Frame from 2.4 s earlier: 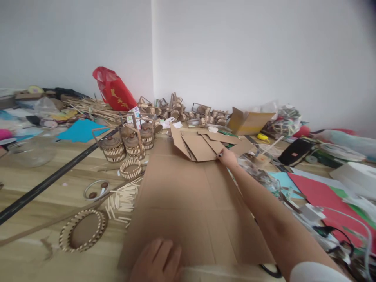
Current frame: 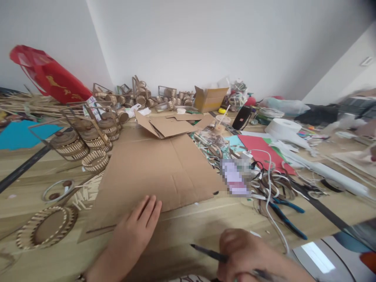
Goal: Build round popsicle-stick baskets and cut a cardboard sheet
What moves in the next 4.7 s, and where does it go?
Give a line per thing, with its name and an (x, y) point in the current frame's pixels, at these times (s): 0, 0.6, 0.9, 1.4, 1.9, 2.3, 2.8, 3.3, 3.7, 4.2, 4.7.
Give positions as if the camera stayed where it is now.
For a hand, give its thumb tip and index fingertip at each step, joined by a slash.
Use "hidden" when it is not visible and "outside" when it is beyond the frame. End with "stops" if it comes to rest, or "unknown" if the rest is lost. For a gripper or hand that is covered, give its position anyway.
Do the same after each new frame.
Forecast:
black pen with clear barrel: (229, 260) (206, 204) (202, 201) (205, 200) (204, 200) (204, 199) (205, 198) (207, 195) (211, 193) (225, 195) (223, 197)
clear plastic ruler: (154, 209) (154, 218) (155, 214) (156, 217) (155, 218) (155, 218) (157, 217) (159, 214) (164, 210) (171, 205) (175, 205)
left hand: (140, 219)/(159, 204) (139, 226)/(146, 216) (114, 228)/(121, 219) (110, 239)/(117, 223) (105, 242)/(113, 231) (102, 242)/(112, 231) (104, 239)/(114, 229) (106, 238)/(114, 232) (166, 216)/(173, 210) (188, 204)/(193, 204) (193, 203)/(196, 203)
right hand: outside (197, 209)/(193, 207) (195, 206)/(191, 204) (198, 207)/(194, 202) (198, 204)/(191, 201) (198, 205)/(192, 201) (198, 207)/(192, 199) (200, 202)/(194, 196) (205, 200)/(200, 193) (218, 197)/(214, 192) (226, 205)/(211, 196)

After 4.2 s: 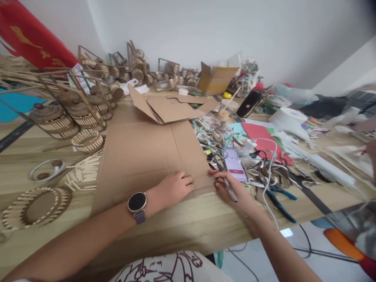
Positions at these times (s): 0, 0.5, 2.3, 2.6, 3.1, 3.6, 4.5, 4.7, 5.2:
left hand: (187, 188)/(191, 188) (192, 188)/(195, 188) (195, 188)/(198, 189) (195, 188)/(196, 189) (196, 188)/(197, 188) (195, 189)/(197, 191) (192, 187)/(196, 190) (188, 190)/(197, 188) (186, 195)/(196, 190)
right hand: (218, 183)/(214, 179) (225, 191)/(210, 182) (224, 187)/(210, 184) stops

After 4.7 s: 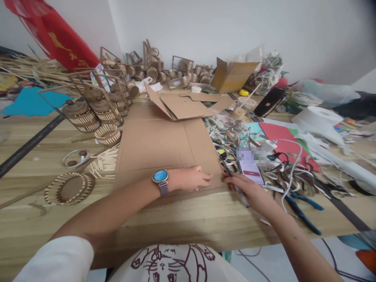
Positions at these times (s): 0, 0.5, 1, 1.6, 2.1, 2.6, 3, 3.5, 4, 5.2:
left hand: (199, 188)/(208, 186) (197, 192)/(207, 188) (198, 188)/(205, 189) (195, 192)/(209, 189) (191, 186)/(205, 193) (189, 188)/(206, 190) (190, 186)/(207, 191) (189, 188)/(206, 191) (189, 188)/(214, 192) (146, 198)/(159, 190)
right hand: (238, 188)/(223, 184) (237, 187)/(223, 185) (236, 188)/(223, 185) (236, 188)/(223, 185) (238, 188)/(223, 185) (235, 188)/(222, 186) (236, 188)/(222, 185) (234, 188)/(223, 187) (235, 188)/(223, 187) (227, 186)/(221, 184)

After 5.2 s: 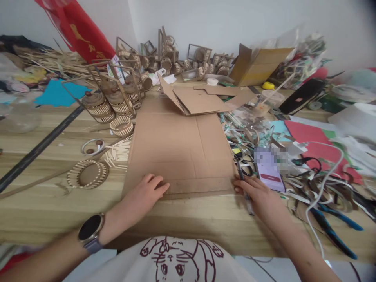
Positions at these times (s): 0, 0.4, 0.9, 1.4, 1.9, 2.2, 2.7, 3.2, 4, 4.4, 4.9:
black pen with clear barrel: (244, 188) (244, 189) (243, 186) (244, 186) (243, 186) (244, 188) (318, 210) (267, 217) (272, 210) (282, 214) (266, 205)
left hand: (154, 190)/(168, 185) (158, 193)/(167, 186) (157, 193)/(167, 186) (157, 192)/(166, 187) (194, 186)/(197, 195) (191, 182)/(209, 192) (188, 183)/(212, 191) (189, 186)/(213, 192) stops
right hand: (240, 188)/(233, 186) (244, 189)/(233, 185) (249, 189)/(233, 183) (248, 188)/(232, 183) (246, 188)/(231, 183) (248, 188)/(229, 181) (294, 194)/(282, 189) (234, 202)/(233, 203) (242, 195)/(240, 197) (248, 197)/(247, 200) (240, 193)/(238, 197)

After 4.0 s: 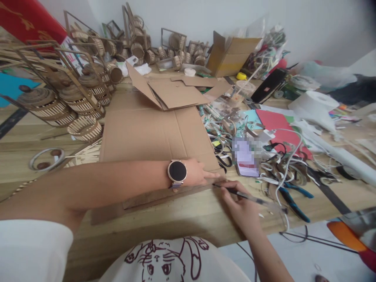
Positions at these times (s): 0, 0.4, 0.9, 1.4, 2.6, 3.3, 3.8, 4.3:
black pen with clear barrel: (250, 197) (257, 200) (244, 193) (238, 201) (220, 194) (221, 194) (195, 216) (182, 211)
left hand: (175, 185)/(196, 189) (175, 184)/(196, 188) (175, 184)/(199, 189) (174, 183)/(195, 188) (154, 198)/(170, 196) (155, 193)/(170, 195) (156, 191)/(168, 194) (158, 188)/(168, 196)
right hand: (223, 187)/(222, 189) (229, 188)/(228, 190) (221, 185)/(220, 189) (226, 183)/(219, 177) (212, 183)/(206, 175) (214, 182)/(207, 174) (171, 208)/(169, 209) (161, 205)/(159, 207)

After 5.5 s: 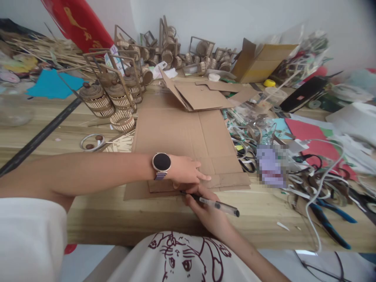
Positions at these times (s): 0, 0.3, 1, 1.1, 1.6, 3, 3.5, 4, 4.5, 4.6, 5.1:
black pen with clear barrel: (210, 203) (218, 202) (226, 197) (226, 197) (214, 197) (200, 200) stops
clear plastic ruler: (199, 183) (199, 183) (198, 181) (199, 180) (181, 183) stops
left hand: (177, 183)/(188, 190) (177, 182)/(187, 190) (174, 180)/(179, 175) (156, 175)/(158, 171) (130, 195)/(134, 188) (130, 192)/(140, 185) (129, 192)/(138, 184) (126, 192)/(139, 184) (122, 194)/(140, 183) (123, 194)/(140, 183) (128, 184)/(151, 183)
right hand: (190, 195)/(190, 200) (197, 193)/(197, 198) (211, 185)/(206, 182) (212, 185)/(207, 182) (198, 186)/(195, 183) (186, 189)/(183, 185) stops

